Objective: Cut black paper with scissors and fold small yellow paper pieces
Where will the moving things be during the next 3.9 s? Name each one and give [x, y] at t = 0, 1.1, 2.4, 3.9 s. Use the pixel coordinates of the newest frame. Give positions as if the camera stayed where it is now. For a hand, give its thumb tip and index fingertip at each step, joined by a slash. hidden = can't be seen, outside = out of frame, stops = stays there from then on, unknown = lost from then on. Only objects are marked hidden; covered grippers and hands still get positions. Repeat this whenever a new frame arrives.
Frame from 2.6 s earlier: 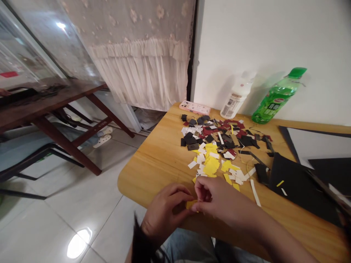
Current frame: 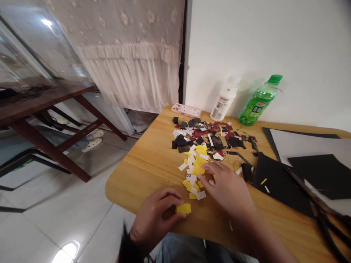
right hand: [204, 173]/[202, 168] [214, 175]/[207, 169] unknown

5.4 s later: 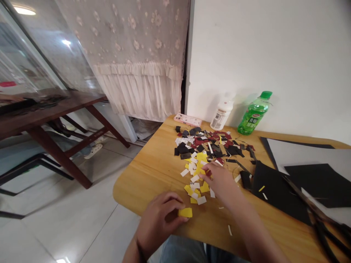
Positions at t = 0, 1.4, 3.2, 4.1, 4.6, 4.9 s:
small yellow paper piece: hidden hidden [215, 183] [205, 201] [198, 213] [189, 205]
right hand: [202, 174]/[200, 173] [202, 206]/[196, 191] [216, 187]/[209, 178] unknown

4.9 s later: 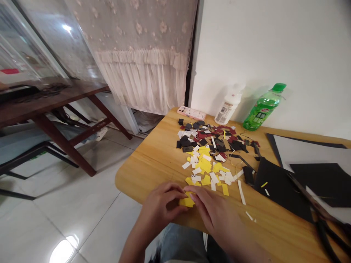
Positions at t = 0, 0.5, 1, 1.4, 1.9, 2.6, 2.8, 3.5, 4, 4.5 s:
right hand: [194, 195]/[184, 192] [191, 195]/[181, 191] [192, 198]/[183, 191] [200, 194]/[198, 196] [187, 194]/[186, 203] [186, 199]/[187, 204] [193, 189]/[192, 192] [194, 184]/[192, 184] [196, 191]/[192, 193] [189, 206]/[192, 198]

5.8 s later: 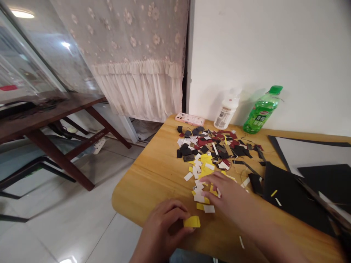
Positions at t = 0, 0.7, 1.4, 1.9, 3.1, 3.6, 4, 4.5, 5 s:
right hand: [206, 188]/[200, 183] [206, 230]/[194, 228] [210, 235]/[197, 227] [210, 233]/[196, 227] [206, 196]/[205, 196] [206, 204]/[201, 210] [206, 230]/[193, 227] [207, 234]/[193, 229] [217, 214]/[205, 209]

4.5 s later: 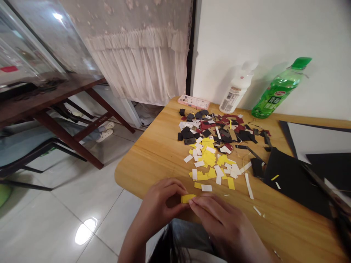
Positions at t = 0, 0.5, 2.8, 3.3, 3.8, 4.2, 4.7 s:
left hand: [190, 202]/[186, 199] [190, 204]/[187, 199] [192, 208]/[186, 202] [191, 205]/[187, 201] [195, 208]/[189, 201] [190, 209]/[191, 199] [190, 208]/[189, 199]
right hand: [200, 208]/[188, 204] [212, 192]/[201, 187] unknown

